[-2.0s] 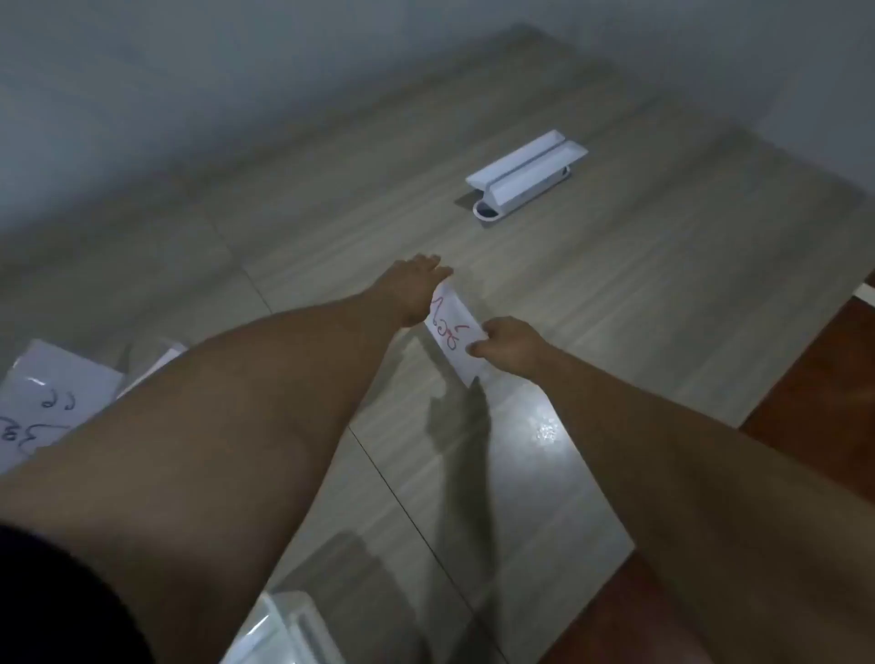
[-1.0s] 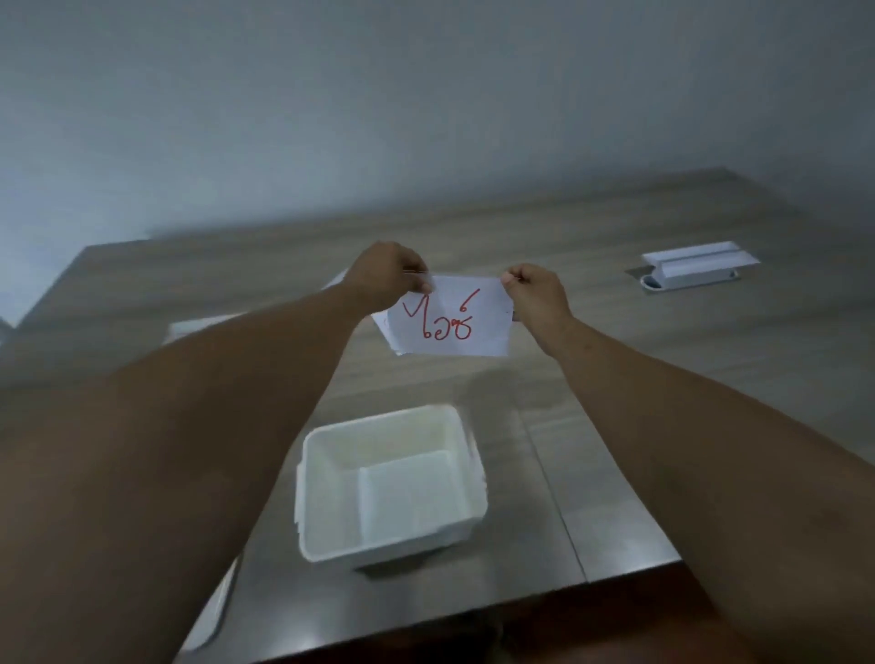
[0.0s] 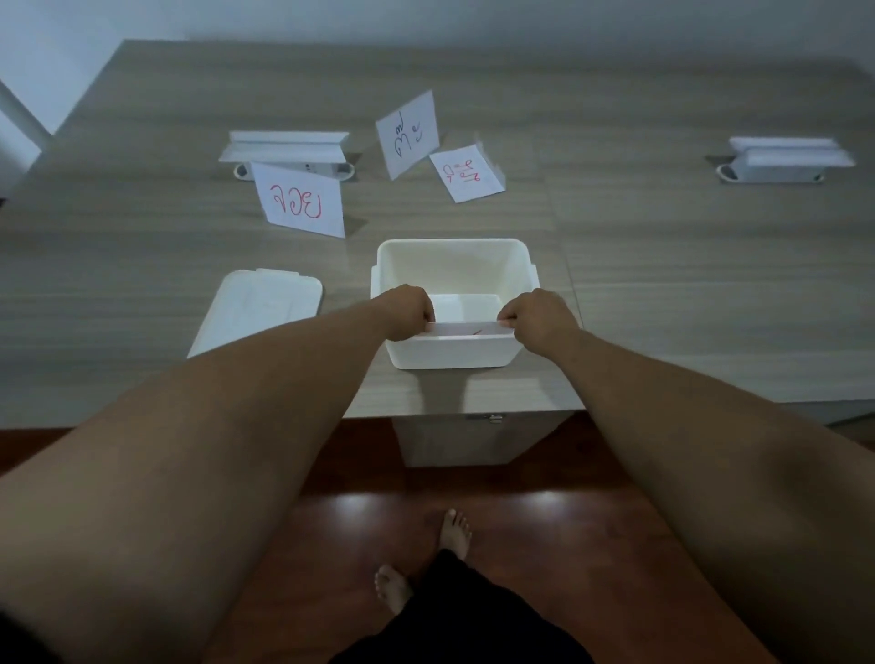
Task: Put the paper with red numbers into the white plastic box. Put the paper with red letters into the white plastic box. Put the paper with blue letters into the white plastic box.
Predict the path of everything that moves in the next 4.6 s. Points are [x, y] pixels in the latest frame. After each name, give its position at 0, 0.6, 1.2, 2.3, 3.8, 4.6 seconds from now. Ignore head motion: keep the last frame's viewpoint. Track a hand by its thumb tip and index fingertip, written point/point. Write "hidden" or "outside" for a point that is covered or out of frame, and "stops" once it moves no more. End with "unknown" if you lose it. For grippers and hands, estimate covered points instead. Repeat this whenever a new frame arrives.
white card with red writing จอย: [299, 201] [299, 201] [289, 190] [444, 263] hidden hidden
white card with blue writing: [407, 134] [407, 134] [407, 134] [407, 134] [412, 131] [440, 123]
left hand: [422, 321]/[428, 325] [309, 175]/[301, 193] [265, 180]/[273, 177] [416, 237]/[417, 237] [391, 131]/[387, 130] [391, 87]/[401, 79]
right hand: [522, 324]/[506, 330] [426, 192]/[422, 192] [316, 182]/[322, 185] [478, 235]/[480, 228] [454, 139]/[459, 139] [475, 81]/[477, 76]

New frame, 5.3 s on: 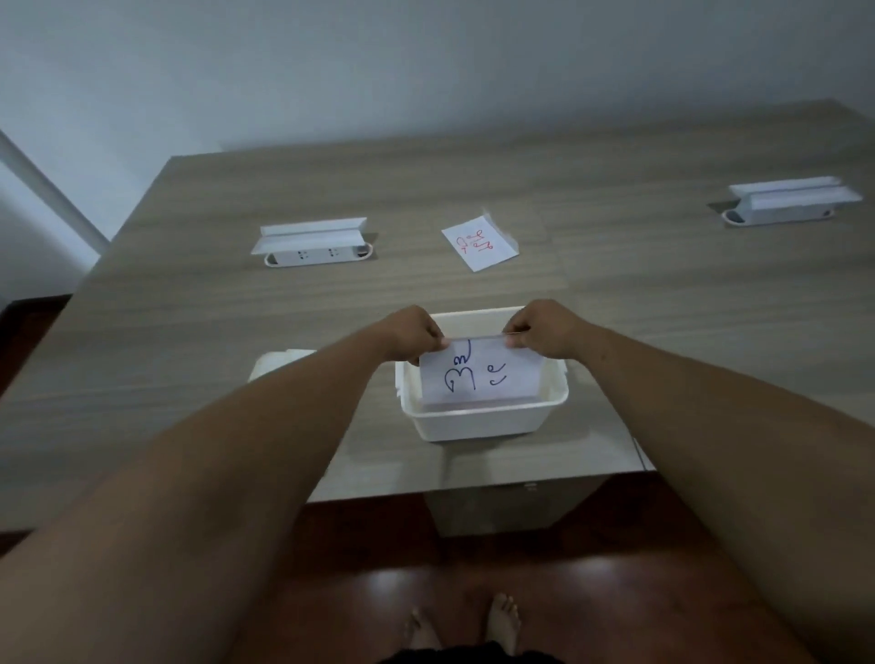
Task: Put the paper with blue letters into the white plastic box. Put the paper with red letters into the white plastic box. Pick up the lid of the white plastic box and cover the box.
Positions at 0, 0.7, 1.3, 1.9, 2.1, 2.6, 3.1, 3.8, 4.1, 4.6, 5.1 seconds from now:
white card with blue writing: [480, 371] [476, 407] [476, 407] [476, 407] [476, 407] [476, 407] [476, 407] hidden hidden hidden hidden
white card with red writing มิ้น: [480, 242] [480, 242] [480, 242] [479, 250] [484, 245] [478, 226] [478, 249] [485, 397] [483, 406] stops
white plastic box lid: [278, 364] [278, 364] [278, 364] [278, 364] [278, 364] [278, 364] [278, 364] [278, 364] [278, 364] [278, 364] [193, 398]
left hand: [446, 346]/[439, 353] [454, 311]/[453, 318] [454, 217]/[453, 216] [456, 258]/[459, 245] [454, 243]/[461, 230] [471, 193]/[472, 195] [467, 210]/[465, 209] [441, 388]/[452, 388] [434, 355]/[433, 366] [241, 344]/[240, 364] [239, 419]/[238, 420]
right hand: [507, 343]/[507, 340] [523, 302]/[528, 314] [532, 221]/[522, 222] [516, 238]/[515, 245] [519, 224]/[516, 233] [512, 156]/[513, 170] [522, 209]/[520, 204] [514, 393]/[510, 384] [490, 340]/[494, 346] [360, 318]/[359, 323] [342, 394]/[344, 396]

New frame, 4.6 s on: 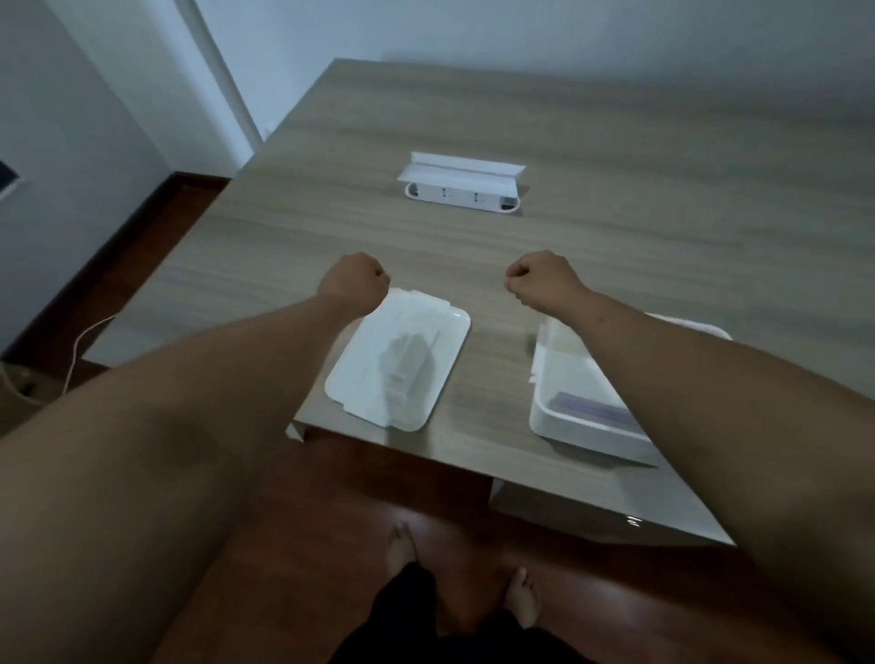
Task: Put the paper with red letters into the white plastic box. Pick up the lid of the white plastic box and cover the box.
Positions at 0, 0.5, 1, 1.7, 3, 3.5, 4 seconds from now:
white plastic box lid: [398, 359] [391, 353] [396, 254] [761, 120] [659, 353] [651, 332] [659, 328]
left hand: [385, 276]/[378, 296] [354, 344]/[351, 343] [350, 243]/[366, 248] [635, 155]/[630, 142] [557, 314]/[522, 320] [558, 307]/[549, 318] [573, 336]/[562, 301]
right hand: [515, 283]/[510, 287] [458, 352]/[459, 355] [479, 267]/[470, 259] [833, 163]/[808, 188] [720, 339]/[730, 366] [705, 311]/[703, 338] [705, 338]/[730, 316]

